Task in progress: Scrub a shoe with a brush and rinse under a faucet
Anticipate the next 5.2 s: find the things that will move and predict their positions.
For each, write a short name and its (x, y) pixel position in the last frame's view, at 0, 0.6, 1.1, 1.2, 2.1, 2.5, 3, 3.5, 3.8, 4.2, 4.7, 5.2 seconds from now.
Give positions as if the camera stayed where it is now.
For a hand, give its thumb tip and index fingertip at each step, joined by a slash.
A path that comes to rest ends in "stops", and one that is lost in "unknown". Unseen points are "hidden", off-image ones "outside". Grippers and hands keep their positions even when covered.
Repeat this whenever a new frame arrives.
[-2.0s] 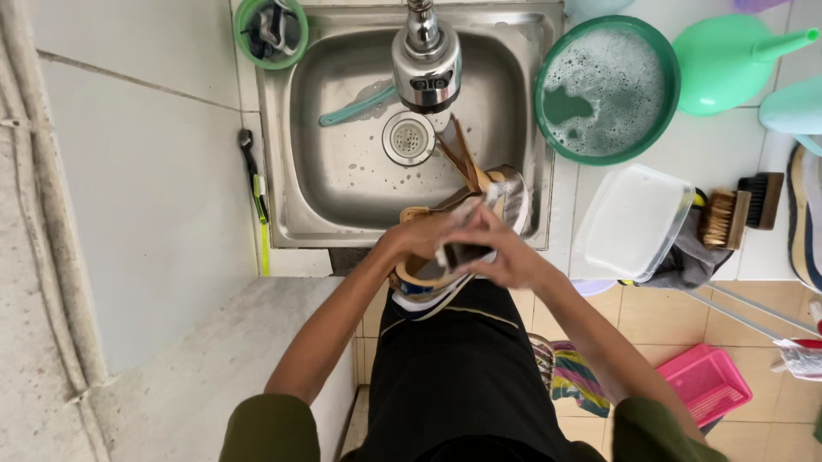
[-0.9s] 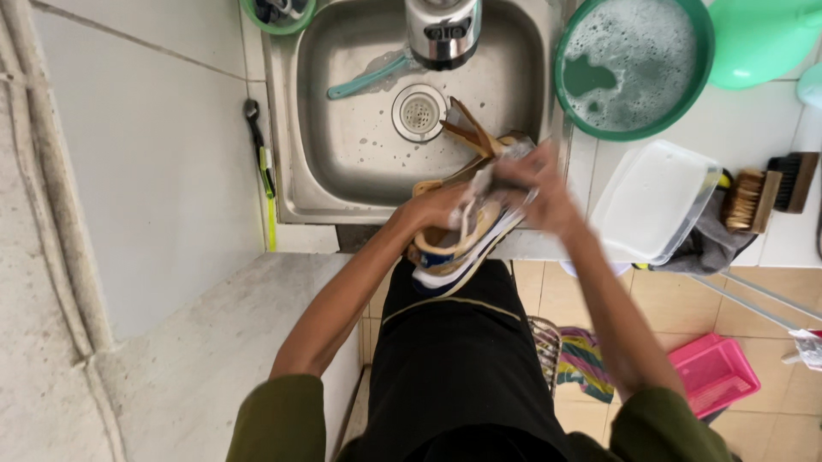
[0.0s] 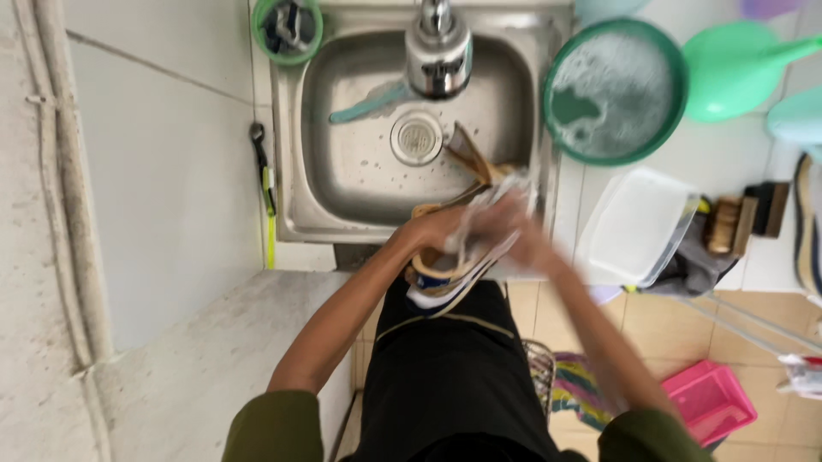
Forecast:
tan and white sneaker: (467, 239) (475, 232) (475, 233) (471, 239) (473, 239) (478, 235) (480, 244) (479, 220) (477, 211) (473, 212) (476, 208) (472, 196)
small dark scrub brush: (488, 226) (486, 244) (535, 199) (501, 226) (499, 217) (485, 244) (529, 184) (477, 249) (457, 268) (470, 261) (479, 259) (456, 250)
left hand: (488, 262)/(510, 216) (477, 281)/(508, 201) (485, 270)/(501, 221) (488, 281)/(514, 214) (465, 272)/(490, 232) (490, 274)/(517, 220) (488, 288)/(521, 205) (478, 275)/(507, 187) (477, 251)/(489, 189) (485, 238)/(499, 187) (508, 219)/(498, 187) (512, 201)/(513, 192)
right hand: (508, 214)/(498, 215) (497, 226)/(499, 216) (511, 206)/(532, 172) (482, 240)/(495, 207) (503, 194)/(497, 193) (480, 246)/(489, 217) (516, 200)/(515, 168) (456, 263)/(463, 232) (458, 270)/(451, 249) (449, 279)/(452, 253) (473, 287)/(461, 255) (451, 264)/(438, 249)

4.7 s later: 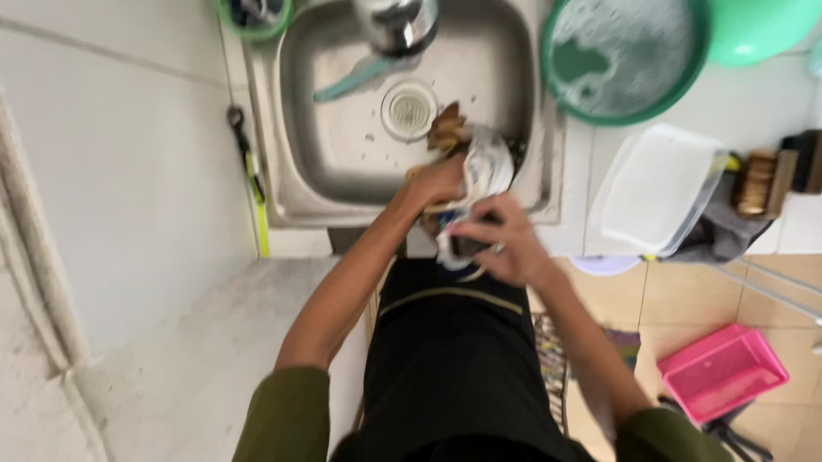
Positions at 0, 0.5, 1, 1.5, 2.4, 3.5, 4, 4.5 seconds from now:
tan and white sneaker: (473, 182) (469, 170) (472, 189) (464, 194) (468, 197) (461, 199) (457, 187) (459, 191)
small dark scrub brush: (473, 239) (448, 230) (561, 177) (504, 208) (501, 207) (471, 239) (463, 251) (478, 238)
left hand: (507, 191)/(496, 157) (511, 172)/(513, 162) (476, 205)/(488, 200) (457, 193)/(515, 215) (457, 189)/(520, 202) (443, 201)/(502, 220) (480, 164)/(496, 170) (468, 188)/(460, 190)
right hand: (467, 270)/(454, 236) (445, 246)/(428, 231) (549, 193)/(560, 156) (495, 239)/(496, 200) (492, 234)/(489, 197) (460, 268)/(454, 239) (451, 274)/(447, 247) (462, 248)/(461, 226)

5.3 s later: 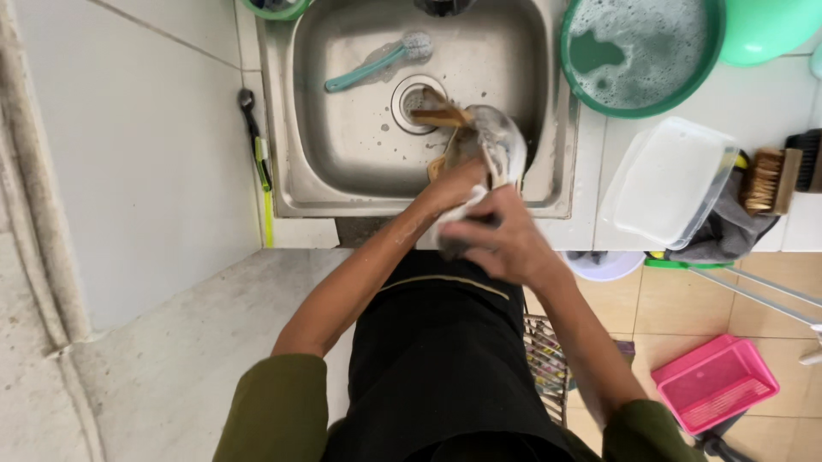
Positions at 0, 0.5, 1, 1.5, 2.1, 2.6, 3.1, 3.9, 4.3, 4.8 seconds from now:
tan and white sneaker: (483, 164) (488, 165) (485, 155) (486, 152) (487, 163) (464, 172) (458, 189) (452, 128) (479, 107) (429, 123)
small dark scrub brush: (467, 234) (495, 229) (470, 208) (479, 210) (469, 249) (479, 184) (463, 148) (575, 97) (568, 140) (525, 133)
left hand: (514, 182)/(520, 152) (490, 174)/(506, 153) (403, 129)/(498, 153) (425, 138)/(505, 146) (389, 131)/(484, 140) (483, 243)/(461, 138) (451, 261)/(458, 201) (412, 207)/(429, 183) (493, 30)/(457, 21) (409, 151)/(393, 141)
right hand: (452, 256)/(442, 236) (490, 255)/(481, 224) (468, 220)/(449, 204) (441, 225)/(466, 239) (461, 274)/(446, 256) (461, 201)/(470, 161) (452, 167)/(462, 133) (509, 113)/(551, 100) (514, 144)/(560, 137) (478, 133)/(515, 122)

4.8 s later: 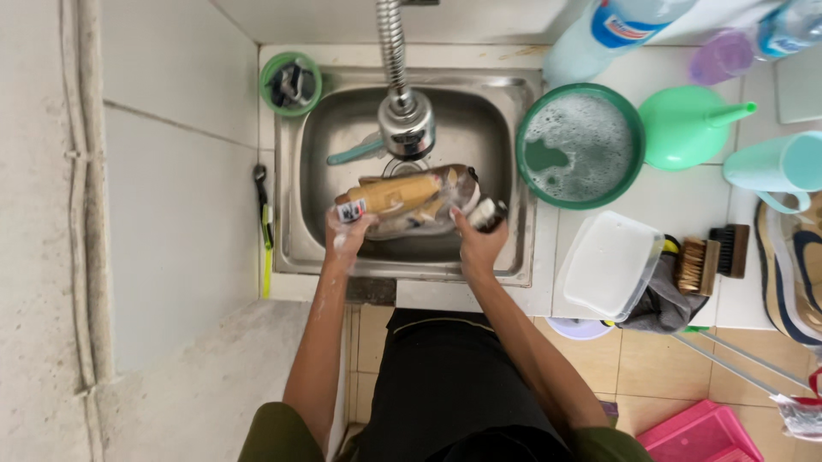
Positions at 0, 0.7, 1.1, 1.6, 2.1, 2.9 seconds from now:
small dark scrub brush: (488, 216) (607, 263) (607, 255) (614, 238) hidden hidden
left hand: (391, 225)/(378, 216) (439, 209)/(443, 195) (449, 198)/(439, 181) (453, 186)/(437, 188) (441, 207)/(432, 196) (443, 200)/(428, 189)
right hand: (449, 213)/(482, 205) (593, 257)/(628, 248) (591, 263)/(616, 243) (597, 235)/(628, 220) (458, 191)/(461, 188) (446, 226)/(457, 233)

